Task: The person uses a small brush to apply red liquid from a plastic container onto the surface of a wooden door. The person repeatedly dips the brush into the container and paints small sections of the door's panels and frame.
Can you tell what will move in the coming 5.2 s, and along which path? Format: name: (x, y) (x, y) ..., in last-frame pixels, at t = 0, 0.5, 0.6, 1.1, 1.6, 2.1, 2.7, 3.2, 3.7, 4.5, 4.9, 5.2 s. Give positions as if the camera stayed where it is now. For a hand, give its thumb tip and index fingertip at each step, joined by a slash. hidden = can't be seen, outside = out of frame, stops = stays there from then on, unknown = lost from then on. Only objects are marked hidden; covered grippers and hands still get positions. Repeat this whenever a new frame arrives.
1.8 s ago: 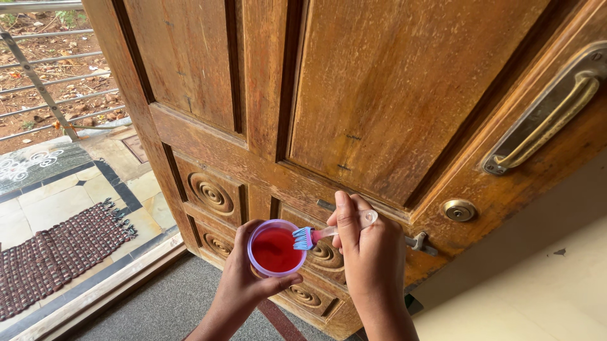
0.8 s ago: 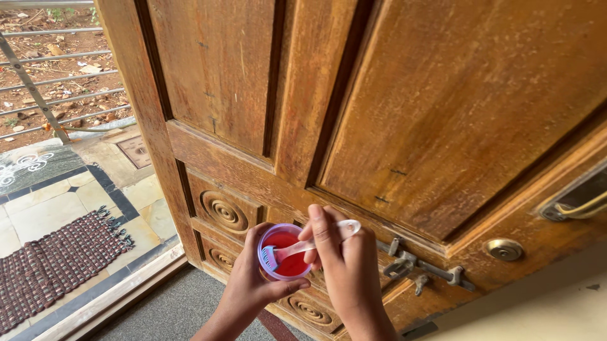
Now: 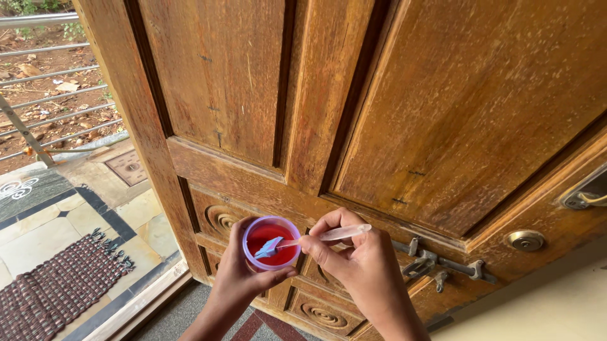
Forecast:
small purple plastic cup: (271, 244) (259, 246) (261, 243) (265, 219) (245, 219) (254, 225) (267, 227) (264, 231) (266, 241) (277, 249) (289, 262) (296, 270)
small brush with blue bristles and clear handle: (311, 240) (313, 244) (318, 235) (419, 159) (373, 193) (402, 185) (368, 225) (489, 156) (373, 236) (390, 238) (494, 186) (449, 202)
left hand: (297, 274)/(264, 222) (283, 272)/(249, 224) (285, 270)/(250, 222) (286, 246)/(257, 200) (265, 240)/(235, 201) (275, 246)/(246, 205) (286, 249)/(256, 206) (285, 253)/(256, 210) (288, 264)/(256, 219) (302, 272)/(266, 227) (317, 288)/(277, 239) (325, 296)/(280, 247)
right hand: (305, 243)/(312, 241) (305, 243)/(313, 247) (311, 232)/(318, 238) (411, 174)/(420, 156) (361, 204)/(368, 196) (398, 186)/(400, 178) (358, 236)/(363, 226) (461, 174)/(474, 162) (366, 244)/(369, 235) (382, 250)/(385, 237) (501, 192)/(500, 172) (432, 224)/(436, 207)

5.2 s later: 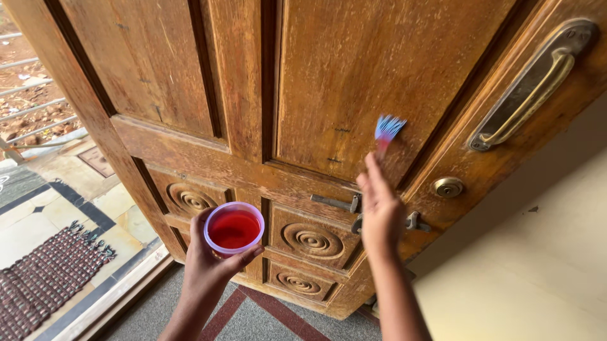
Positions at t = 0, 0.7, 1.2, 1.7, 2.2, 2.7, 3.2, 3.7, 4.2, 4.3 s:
small purple plastic cup: (234, 229) (247, 242) (253, 244) (249, 247) (238, 248) (209, 225) (166, 203) (139, 198) (149, 205) (149, 204)
small brush with blue bristles and clear handle: (379, 156) (442, 122) (354, 207) (376, 167) (348, 182) (340, 156) (337, 115) (279, 163) (298, 123) (295, 107)
left hand: (260, 249)/(220, 210) (277, 261)/(231, 222) (281, 263)/(234, 221) (277, 267)/(229, 227) (267, 266)/(220, 228) (234, 243)/(192, 206) (192, 224)/(156, 184) (161, 220)/(131, 176) (168, 228)/(144, 184) (167, 225)/(143, 184)
right hand: (364, 178)/(368, 162) (429, 134)/(433, 110) (342, 214)/(341, 203) (359, 178)/(358, 165) (334, 188)/(331, 184) (315, 169)/(315, 174) (319, 124)/(323, 109) (251, 176)/(263, 156) (296, 129)/(294, 120) (291, 119)/(294, 108)

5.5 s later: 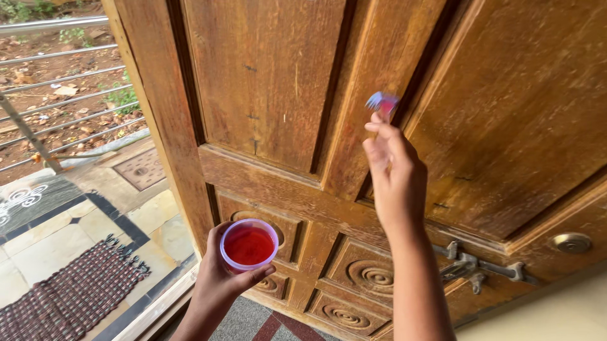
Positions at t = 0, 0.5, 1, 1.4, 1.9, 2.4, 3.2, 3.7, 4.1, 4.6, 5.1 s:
small purple plastic cup: (249, 245) (250, 252) (261, 259) (264, 261) (265, 262) (264, 266) (272, 262) stops
small brush with blue bristles and clear handle: (386, 123) (329, 210) (316, 224) (285, 240) (283, 245) (277, 243) (310, 247) (311, 242) (308, 251) (311, 255) (317, 257)
left hand: (273, 270)/(239, 225) (275, 280)/(241, 227) (282, 291)/(253, 235) (286, 293)/(257, 235) (288, 294)/(261, 237) (287, 299)/(257, 240) (294, 295)/(261, 234) stops
right hand: (367, 138)/(368, 130) (315, 225)/(314, 214) (327, 211)/(310, 225) (283, 228)/(278, 243) (273, 238)/(271, 256) (271, 236)/(266, 252) (306, 236)/(303, 247) (304, 230)/(301, 245) (297, 237)/(300, 256) (300, 241)/(302, 259) (310, 241)/(310, 261)

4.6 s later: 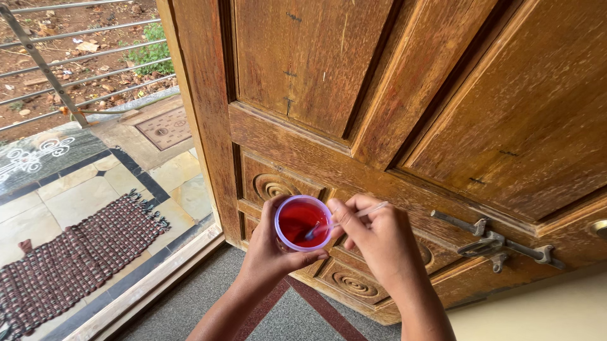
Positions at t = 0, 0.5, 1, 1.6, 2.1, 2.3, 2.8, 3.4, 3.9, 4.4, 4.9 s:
small purple plastic cup: (303, 224) (305, 224) (309, 220) (309, 225) (308, 224) (306, 224) (306, 225) (298, 223) (287, 218) (292, 219) (277, 216)
small brush with blue bristles and clear handle: (345, 221) (352, 223) (373, 217) (376, 213) (376, 216) (387, 214) (380, 217) (398, 180) (397, 131) (386, 150) (382, 137)
left hand: (327, 257)/(294, 197) (328, 258)/(296, 199) (334, 255)/(298, 194) (332, 256)/(300, 200) (332, 256)/(299, 201) (331, 255)/(296, 202) (331, 256)/(299, 203) (321, 251)/(286, 200) (312, 240)/(274, 197) (319, 242)/(280, 198) (302, 238)/(263, 194)
right hand: (336, 206)/(335, 224) (348, 206)/(344, 226) (372, 195)/(364, 216) (373, 198)/(365, 215) (373, 204)/(368, 212) (381, 203)/(371, 209) (375, 207)/(367, 214) (394, 183)/(388, 175) (386, 143)/(392, 133) (384, 142)/(381, 155) (362, 152)/(365, 147)

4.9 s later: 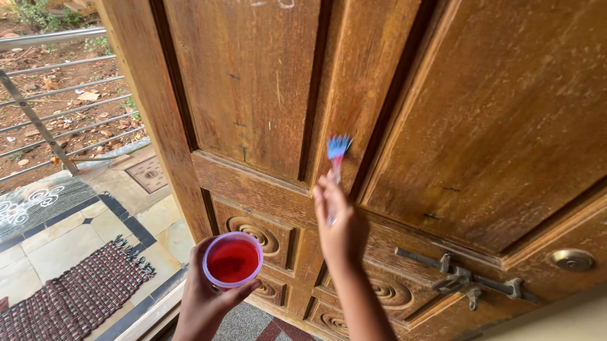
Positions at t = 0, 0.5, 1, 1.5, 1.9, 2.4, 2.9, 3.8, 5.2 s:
small purple plastic cup: (232, 260) (239, 264) (237, 262) (235, 254) (222, 251) (229, 244) (244, 228) (265, 243) (295, 257)
small brush with blue bristles and clear handle: (336, 174) (336, 196) (348, 177) (317, 219) (367, 141) (318, 204) (356, 157) (360, 218) (426, 199)
left hand: (256, 282)/(219, 238) (264, 286)/(226, 241) (262, 285)/(227, 239) (257, 277)/(221, 231) (244, 273)/(211, 228) (249, 269)/(220, 224) (261, 252)/(238, 209) (283, 270)/(261, 223) (318, 287)/(285, 231)
right hand: (317, 190)/(322, 184) (329, 194)/(330, 198) (327, 195)/(339, 178) (307, 223)/(310, 220) (349, 149)/(351, 136) (304, 223)/(309, 207) (354, 150)/(351, 144) (351, 218)/(353, 221) (416, 207)/(413, 199)

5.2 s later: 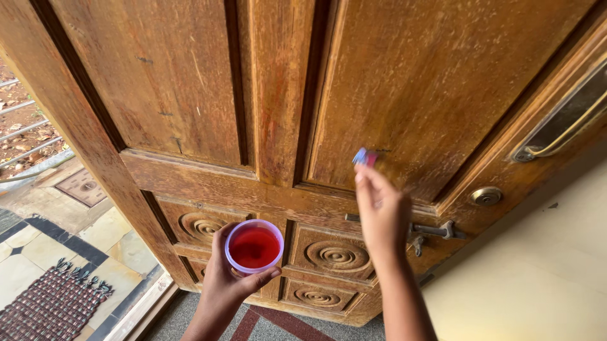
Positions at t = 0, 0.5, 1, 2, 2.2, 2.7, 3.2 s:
small purple plastic cup: (254, 247) (269, 250) (287, 260) (305, 276) (292, 278) (230, 269) (166, 264)
small brush with blue bristles and clear handle: (369, 170) (368, 174) (426, 150) (463, 132) (412, 158) (323, 163) (253, 196)
left hand: (280, 271)/(240, 223) (294, 274)/(254, 228) (316, 283)/(270, 237) (339, 299)/(284, 252) (325, 300)/(271, 254) (258, 290)/(220, 248) (189, 286)/(155, 241)
right hand: (361, 179)/(358, 172) (350, 193)/(354, 182) (420, 144)/(412, 145) (429, 155)/(441, 134) (383, 179)/(391, 161) (300, 186)/(306, 169) (229, 210)/(242, 188)

